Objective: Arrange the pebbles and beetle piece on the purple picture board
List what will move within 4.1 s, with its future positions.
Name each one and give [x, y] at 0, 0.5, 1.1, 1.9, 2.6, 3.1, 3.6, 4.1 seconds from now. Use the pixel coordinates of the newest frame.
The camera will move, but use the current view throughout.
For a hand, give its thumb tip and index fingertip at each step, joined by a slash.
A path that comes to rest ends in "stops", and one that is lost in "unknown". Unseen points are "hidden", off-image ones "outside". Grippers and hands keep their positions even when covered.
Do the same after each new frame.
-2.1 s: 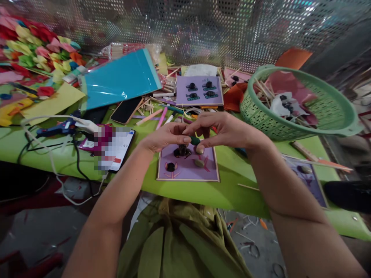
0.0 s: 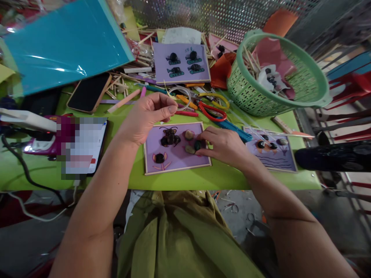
left hand: [180, 108]/[174, 108] [175, 106]/[170, 106] [174, 105]/[168, 105] [159, 103]/[159, 104] [157, 127]/[157, 130] [158, 124]/[158, 127] [164, 121]/[164, 126] [166, 118]/[164, 123]
right hand: [197, 151]/[198, 143] [200, 150]/[196, 143] [199, 146]/[195, 148] [203, 144]/[198, 140] [206, 134]/[202, 136] [208, 131]/[204, 134] [210, 129]/[206, 131] [208, 127]/[204, 121]

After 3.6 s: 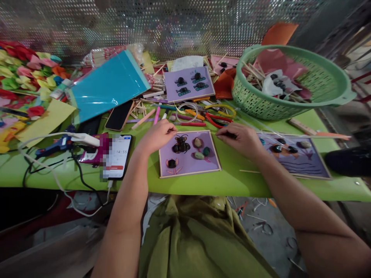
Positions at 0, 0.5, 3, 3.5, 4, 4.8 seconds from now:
right hand: [219, 136]/[216, 138] [216, 134]/[213, 129] unknown

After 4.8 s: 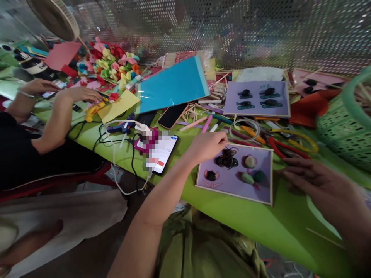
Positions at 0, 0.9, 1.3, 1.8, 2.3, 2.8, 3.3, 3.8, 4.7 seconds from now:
dark green pebble: [259, 177] [259, 177] [272, 177] [272, 177] [272, 175] [269, 174] [264, 181] stops
purple framed board with beetle and pebbles: [237, 171] [250, 169] [254, 168] [252, 167] [252, 164] [247, 165] [239, 176] stops
left hand: [226, 143]/[223, 149] [231, 138]/[226, 144] [228, 128]/[226, 135] [227, 133]/[228, 131] [227, 130]/[225, 128] [227, 136]/[226, 138] [229, 138]/[229, 139] [226, 144]/[227, 147] [235, 169]/[235, 165]
right hand: [280, 173]/[282, 162] [280, 169]/[279, 167] [282, 166]/[282, 165] [285, 164]/[283, 164] [289, 163]/[290, 166] [282, 164]/[281, 163] [275, 174]/[269, 170] [266, 183]/[262, 177] [267, 190]/[260, 183]

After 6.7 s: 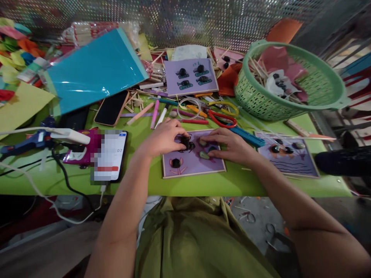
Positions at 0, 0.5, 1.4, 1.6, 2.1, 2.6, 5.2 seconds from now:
dark green pebble: [212, 151] [212, 151] [212, 151] [212, 151] [212, 151] [212, 151] [216, 126]
purple framed board with beetle and pebbles: [193, 153] [193, 153] [193, 153] [193, 153] [193, 153] [193, 153] [196, 122]
left hand: [186, 147]/[187, 140] [183, 130]/[184, 125] [181, 124]/[183, 124] [182, 125]/[183, 125] [174, 134]/[175, 133] [172, 130]/[173, 131] [164, 102]/[174, 101]
right hand: [206, 153]/[199, 141] [207, 157]/[202, 153] [178, 166]/[176, 165] [178, 166]/[177, 166] [208, 122]/[205, 124] [212, 121]/[209, 124] [228, 100]/[214, 104]

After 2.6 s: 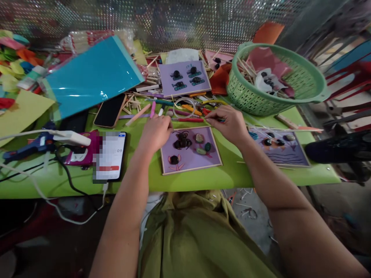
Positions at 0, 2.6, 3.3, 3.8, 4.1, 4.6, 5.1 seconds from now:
dark green pebble: [208, 147] [211, 123] stops
purple framed board with beetle and pebbles: [191, 149] [191, 120] [190, 119] [190, 120] [190, 119] [192, 121] [190, 122]
left hand: [169, 129]/[170, 130] [160, 103]/[169, 102] [157, 101]/[166, 100] [157, 101]/[171, 100] [157, 100]/[170, 99] [158, 103]/[173, 103] unknown
right hand: [206, 119]/[204, 122] [220, 98]/[207, 103] [217, 103]/[208, 102] [217, 102]/[206, 102] [217, 102]/[207, 102] [217, 101]/[206, 105] [219, 102]/[210, 107]

